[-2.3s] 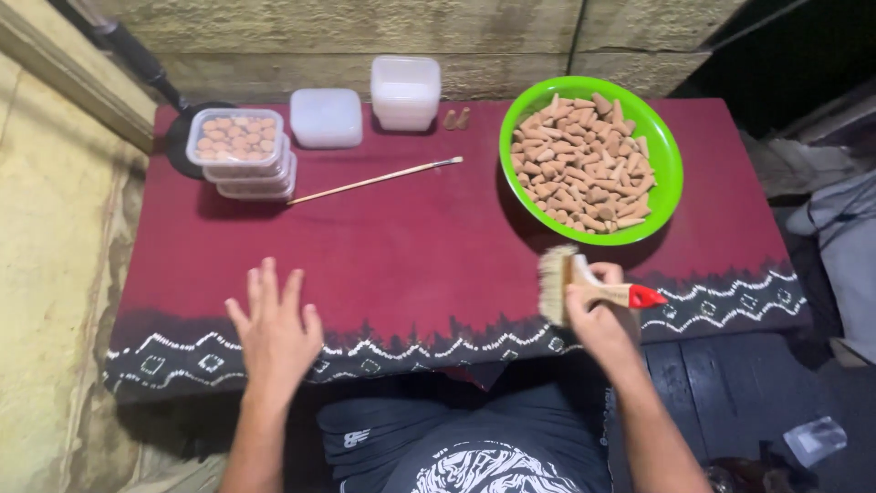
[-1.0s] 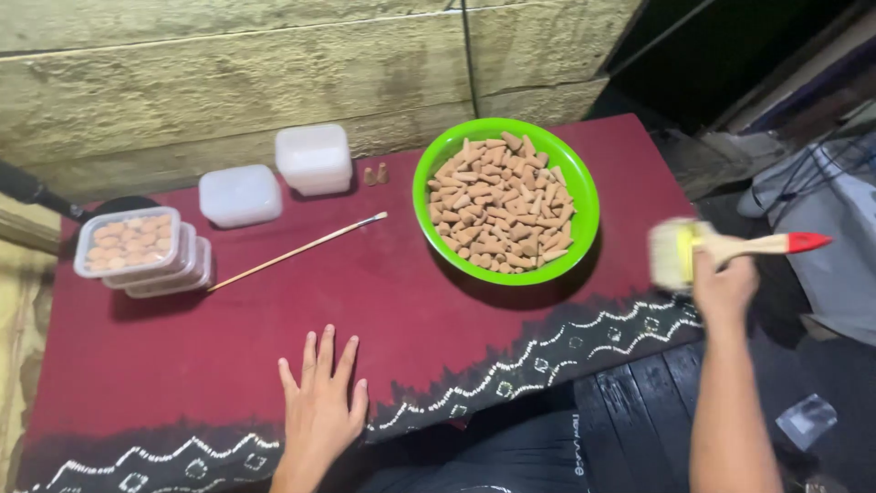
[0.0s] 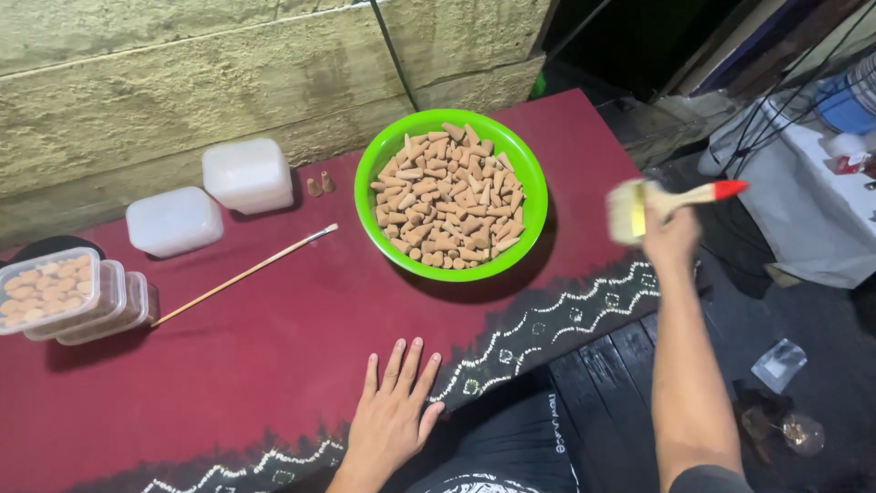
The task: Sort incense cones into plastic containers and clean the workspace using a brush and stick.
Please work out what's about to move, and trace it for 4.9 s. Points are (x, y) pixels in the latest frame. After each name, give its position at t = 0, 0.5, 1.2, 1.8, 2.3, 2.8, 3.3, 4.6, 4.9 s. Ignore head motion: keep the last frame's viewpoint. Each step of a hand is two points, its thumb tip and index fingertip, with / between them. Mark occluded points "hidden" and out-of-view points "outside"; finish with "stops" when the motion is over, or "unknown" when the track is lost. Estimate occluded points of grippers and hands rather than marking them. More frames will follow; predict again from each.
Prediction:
wide paintbrush with red-tipped handle: (668, 203) (468, 334) (283, 380) (183, 491) outside (217, 462) (163, 378) (33, 230) (36, 231)
left hand: (442, 405)/(437, 354) (388, 404)/(372, 361) outside/(163, 486) outside outside outside (115, 409)/(96, 396) outside outside
right hand: (650, 204)/(660, 199) (470, 317)/(452, 306) (300, 368)/(248, 376) (169, 481)/outside outside outside/(213, 482) (202, 389)/(178, 357) (281, 312)/(267, 305) (286, 312)/(271, 308)

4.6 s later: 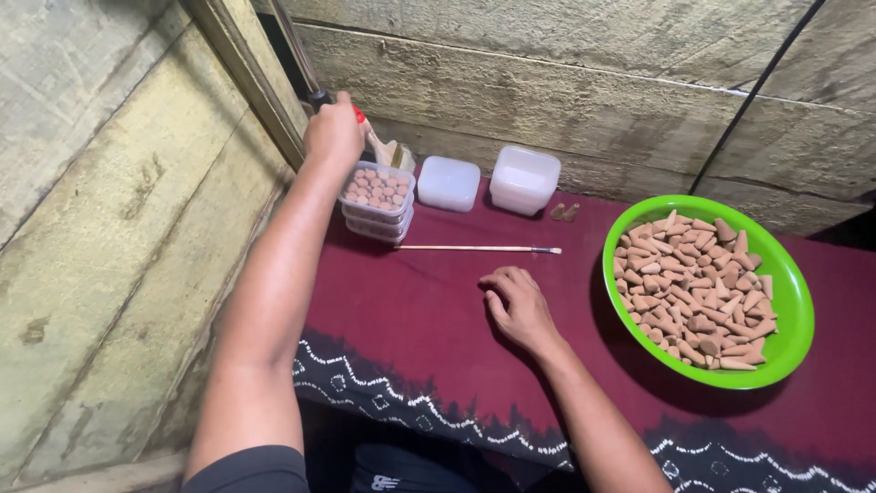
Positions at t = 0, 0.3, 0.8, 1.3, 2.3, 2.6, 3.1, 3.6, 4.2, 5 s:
clear container filled with incense cones: (376, 190) (376, 190) (384, 192) (363, 207) (343, 264) stops
empty clear plastic container: (526, 173) (526, 173) (526, 173) (526, 173) (521, 174) (521, 174) (525, 173) (528, 154) (441, 302) (438, 185)
left hand: (365, 124)/(345, 110) (358, 125)/(345, 110) (381, 226)/(397, 158) (346, 237)/(373, 174) (359, 304)/(364, 276) (354, 314)/(364, 300) (354, 316)/(364, 306) (354, 318)/(364, 307) (390, 270)/(440, 259) (441, 165)/(444, 158)
right hand: (490, 293)/(482, 282) (490, 295)/(481, 286) (489, 294)/(481, 286) (489, 295)/(482, 286) (521, 196)/(525, 185) (526, 186)/(528, 186) (526, 182)/(526, 178) (530, 169)/(527, 168) (467, 318)/(455, 320) (483, 252)/(487, 247)

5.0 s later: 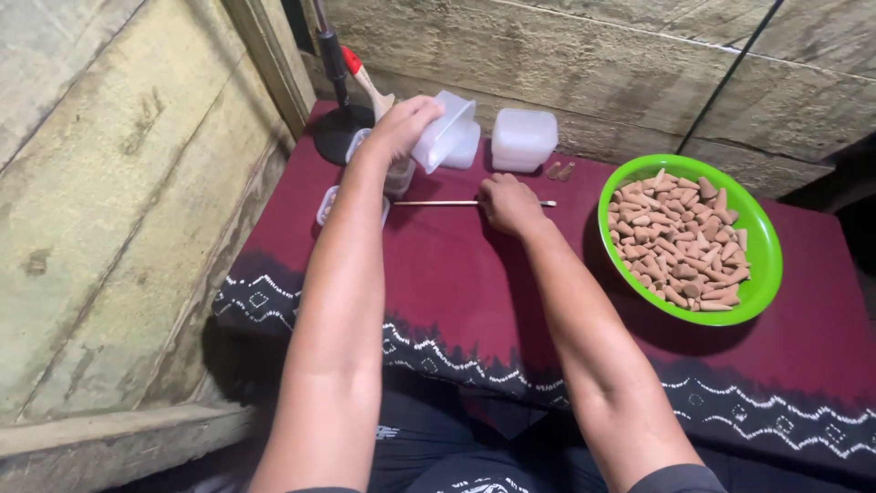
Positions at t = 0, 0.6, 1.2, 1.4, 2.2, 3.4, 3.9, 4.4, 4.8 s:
long thin wooden brush: (472, 203) (534, 221) (606, 242) (605, 248) (598, 261) (583, 271) (595, 259) (565, 251) (559, 236)
empty clear plastic container: (443, 131) (436, 128) (478, 173) (475, 172) (477, 177) (461, 170) (466, 173) (471, 176) (474, 181)
left hand: (449, 108)/(449, 105) (392, 112)/(428, 71) (455, 159)/(477, 140) (451, 159)/(474, 141) (450, 161)/(474, 146) (428, 150)/(462, 137) (438, 152)/(470, 142) (450, 155)/(472, 138) (458, 156)/(479, 140)
right hand: (482, 204)/(486, 199) (543, 188)/(533, 186) (542, 211)/(525, 216) (544, 212)/(525, 217) (535, 217)/(515, 224) (534, 215)/(530, 204) (562, 215)/(571, 209) (504, 195)/(501, 188) (492, 189)/(487, 186)

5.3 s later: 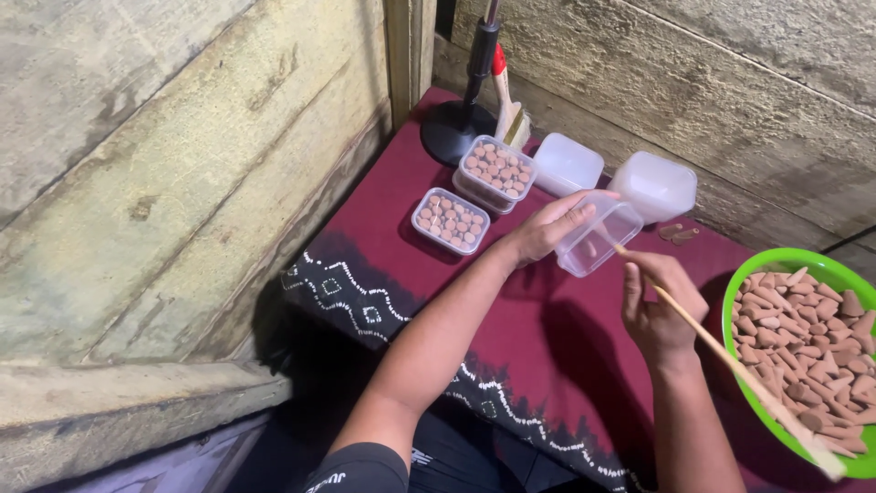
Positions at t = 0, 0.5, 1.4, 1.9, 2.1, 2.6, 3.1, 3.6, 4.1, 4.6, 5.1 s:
long thin wooden brush: (714, 346) (706, 350) (702, 359) (699, 354) (712, 352) (740, 356) (781, 404) (746, 396) (741, 388) (744, 399) (763, 399)
empty clear plastic container: (598, 234) (596, 237) (595, 236) (599, 240) (598, 241) (614, 248) (670, 267) (667, 275) (662, 270) (667, 274) (670, 274)
left hand: (591, 203)/(617, 193) (593, 205)/(617, 196) (587, 203)/(615, 198) (590, 209)/(620, 202) (590, 207)/(619, 200) (606, 217)/(632, 206) (666, 237)/(690, 228) (670, 252)/(693, 237) (666, 241)/(686, 228) (666, 250)/(689, 234) (671, 253)/(701, 236)
right hand: (629, 262)/(619, 258) (614, 271)/(606, 268) (606, 277)/(593, 274) (629, 272)/(617, 266) (635, 273)/(621, 266) (656, 272)/(646, 263) (734, 311)/(722, 290) (696, 316)/(682, 307) (698, 315)/(692, 302) (703, 319)/(700, 303) (701, 321)/(690, 308)

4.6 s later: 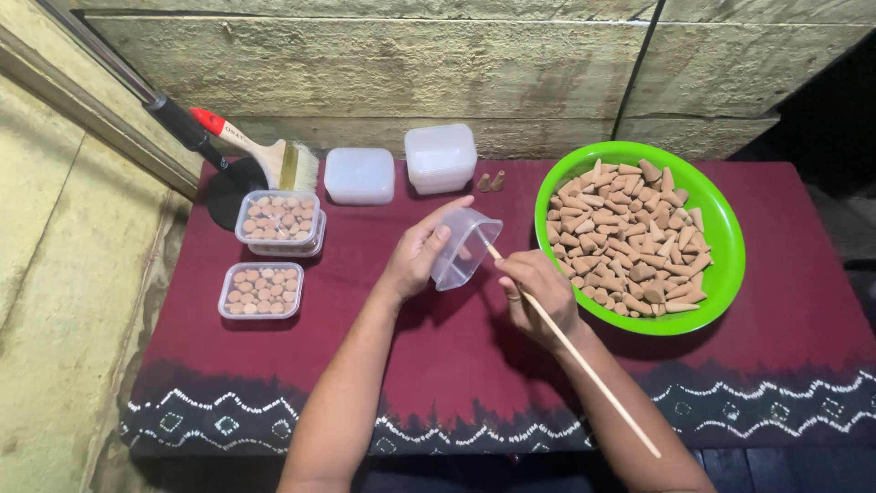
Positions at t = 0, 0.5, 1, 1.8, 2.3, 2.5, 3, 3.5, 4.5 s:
long thin wooden brush: (563, 337) (577, 328) (577, 346) (577, 336) (595, 334) (601, 337) (578, 335) (590, 320) (592, 353)
empty clear plastic container: (464, 248) (461, 250) (457, 247) (477, 258) (479, 262) (478, 260) (478, 265) stops
left hand: (446, 230)/(469, 200) (446, 234)/(474, 199) (433, 221)/(463, 196) (457, 227)/(490, 214) (461, 232)/(493, 221) (457, 232)/(490, 223) (459, 231)/(488, 226) (460, 230)/(485, 222) (452, 226)/(491, 229)
right hand: (501, 280)/(495, 264) (500, 282)/(489, 273) (513, 286)/(506, 274) (508, 271)/(504, 263) (512, 269)/(508, 264) (518, 271)/(513, 264) (509, 272)/(507, 271) (499, 277)/(500, 282) (500, 278)/(495, 274)

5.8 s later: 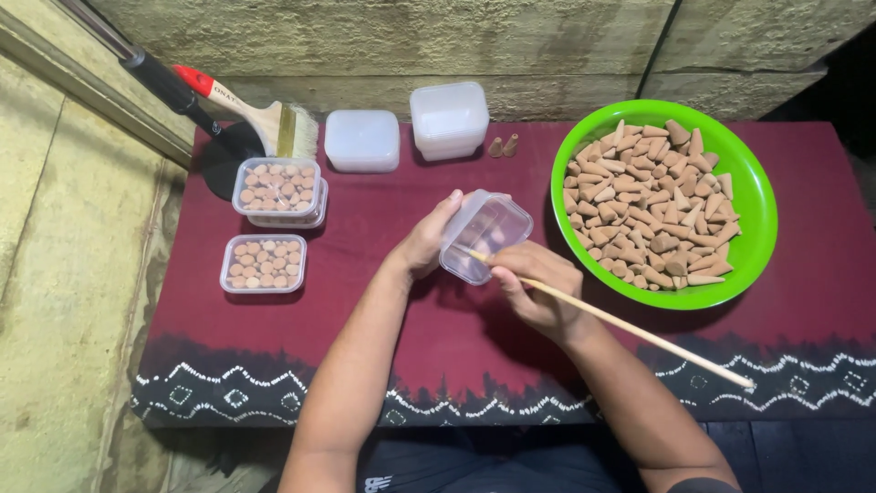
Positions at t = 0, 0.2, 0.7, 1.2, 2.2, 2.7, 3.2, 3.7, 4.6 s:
long thin wooden brush: (602, 315) (607, 313) (601, 320) (610, 313) (599, 313) (599, 311) (621, 304) (608, 316) (604, 295)
empty clear plastic container: (485, 236) (488, 236) (484, 235) (486, 234) (477, 213) stops
left hand: (467, 191)/(504, 190) (465, 196)/(503, 196) (460, 193)/(503, 194) (462, 193)/(504, 194) (442, 194)/(477, 162) (449, 192)/(483, 164) (456, 190)/(489, 167) (456, 183)/(487, 161) (448, 190)/(481, 170)
right hand: (493, 266)/(485, 265) (494, 268)/(485, 265) (492, 271)/(485, 266) (500, 267)/(489, 264) (495, 264)/(486, 257) (501, 254)/(492, 247) (512, 256)/(501, 251) (497, 264)/(488, 260) (510, 250)/(500, 249)

